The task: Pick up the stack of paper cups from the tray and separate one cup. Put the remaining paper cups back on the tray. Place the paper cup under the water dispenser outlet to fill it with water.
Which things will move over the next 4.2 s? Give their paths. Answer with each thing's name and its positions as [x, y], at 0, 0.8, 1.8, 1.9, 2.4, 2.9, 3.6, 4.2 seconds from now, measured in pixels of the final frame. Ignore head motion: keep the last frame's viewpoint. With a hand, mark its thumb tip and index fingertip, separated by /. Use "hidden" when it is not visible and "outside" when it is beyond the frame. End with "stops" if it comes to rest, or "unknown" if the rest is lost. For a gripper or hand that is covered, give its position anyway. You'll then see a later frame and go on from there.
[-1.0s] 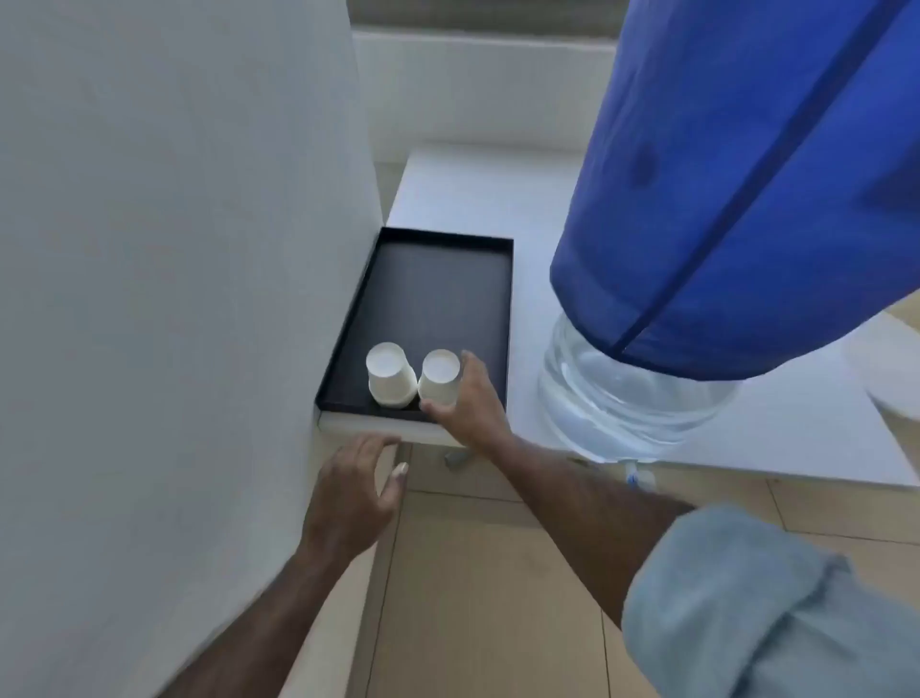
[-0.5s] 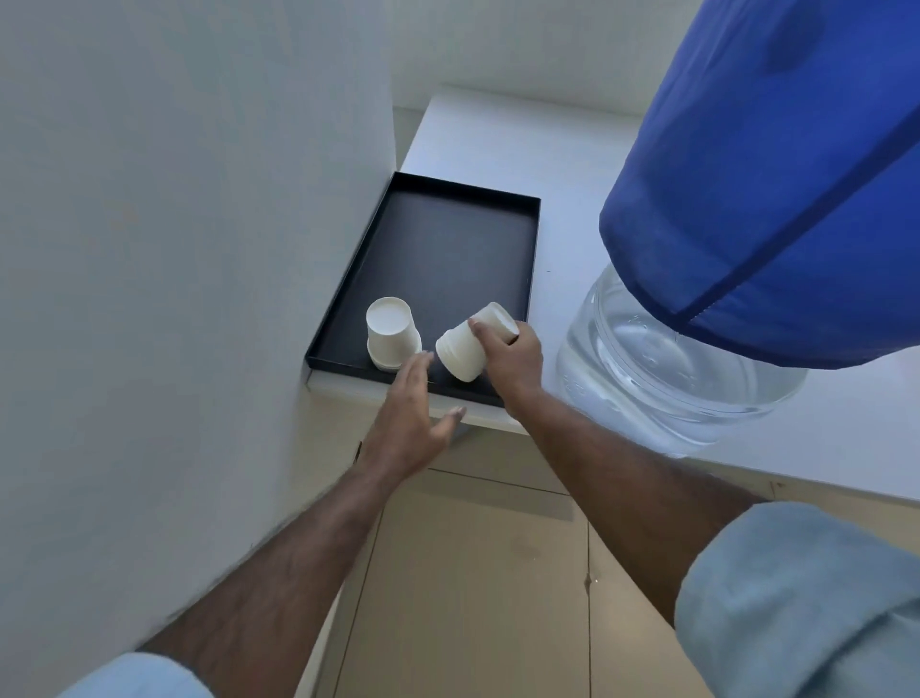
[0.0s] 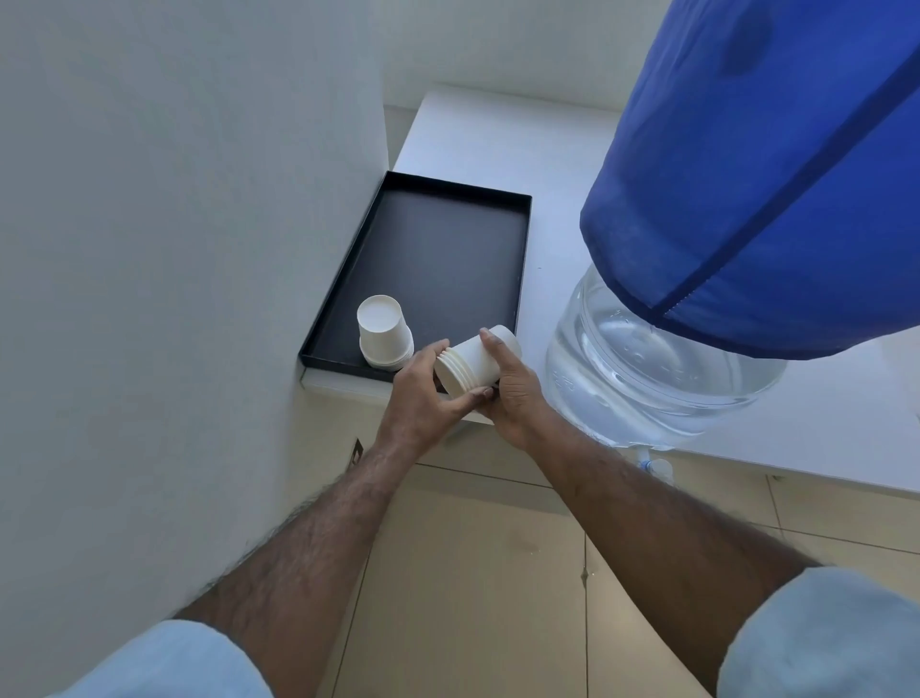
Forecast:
short stack of white paper cups: [471, 363] [466, 372] [467, 400] [456, 394] [459, 350] [463, 345] [461, 353] [461, 353]
single white paper cup: hidden hidden [507, 364] [506, 370] [551, 443] [595, 544] [642, 548] [641, 495]
left hand: [489, 392]/[444, 344] [484, 406]/[467, 389] [477, 432]/[441, 382] [470, 433]/[442, 385] [486, 380]/[447, 351] [487, 365]/[445, 346] [509, 438]/[468, 405] [662, 499]/[677, 465]
right hand: [474, 337]/[468, 354] [472, 339]/[472, 353] [512, 332]/[512, 352] [516, 332]/[514, 353] [584, 417]/[542, 427] [617, 564]/[576, 536] [638, 585]/[637, 538] [612, 524]/[632, 479]

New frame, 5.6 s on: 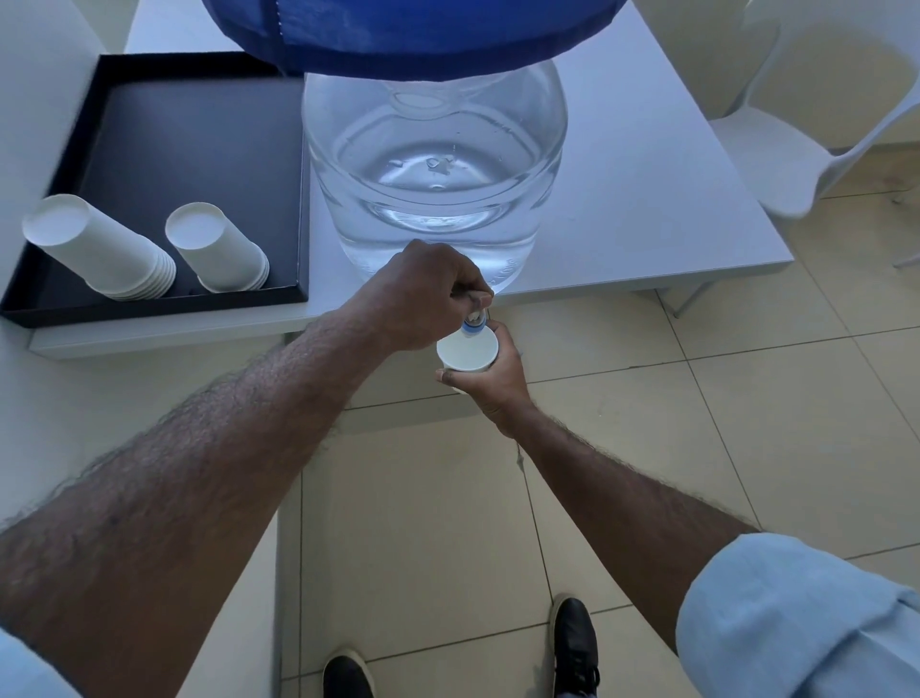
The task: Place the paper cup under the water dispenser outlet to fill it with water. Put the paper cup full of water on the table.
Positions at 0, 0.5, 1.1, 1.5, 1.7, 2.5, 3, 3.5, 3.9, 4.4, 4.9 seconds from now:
single white paper cup: [469, 351] [468, 354] [472, 354] [473, 353] [473, 355] [475, 357] [475, 359] [489, 354] [540, 352] [620, 261] [596, 214]
white dispenser tap lever: [473, 302] [473, 303] [475, 302] [474, 303] [474, 304] [478, 307] [482, 313] [479, 317] stops
left hand: [482, 296]/[491, 296] [478, 298]/[490, 296] [482, 295]/[491, 293] [482, 297]/[491, 295] [483, 297]/[491, 298] [481, 295]/[490, 296] [480, 306]/[495, 300] [475, 344]/[479, 332] [411, 402]/[417, 372] [367, 369]/[361, 331] [348, 329]/[340, 285]
right hand: [438, 375]/[466, 333] [443, 382]/[468, 337] [449, 385]/[472, 336] [448, 384]/[471, 334] [449, 385]/[472, 337] [453, 388]/[476, 343] [454, 391]/[476, 345] [459, 382]/[480, 333] [510, 378]/[543, 334] [579, 283]/[629, 241] [558, 226]/[607, 199]

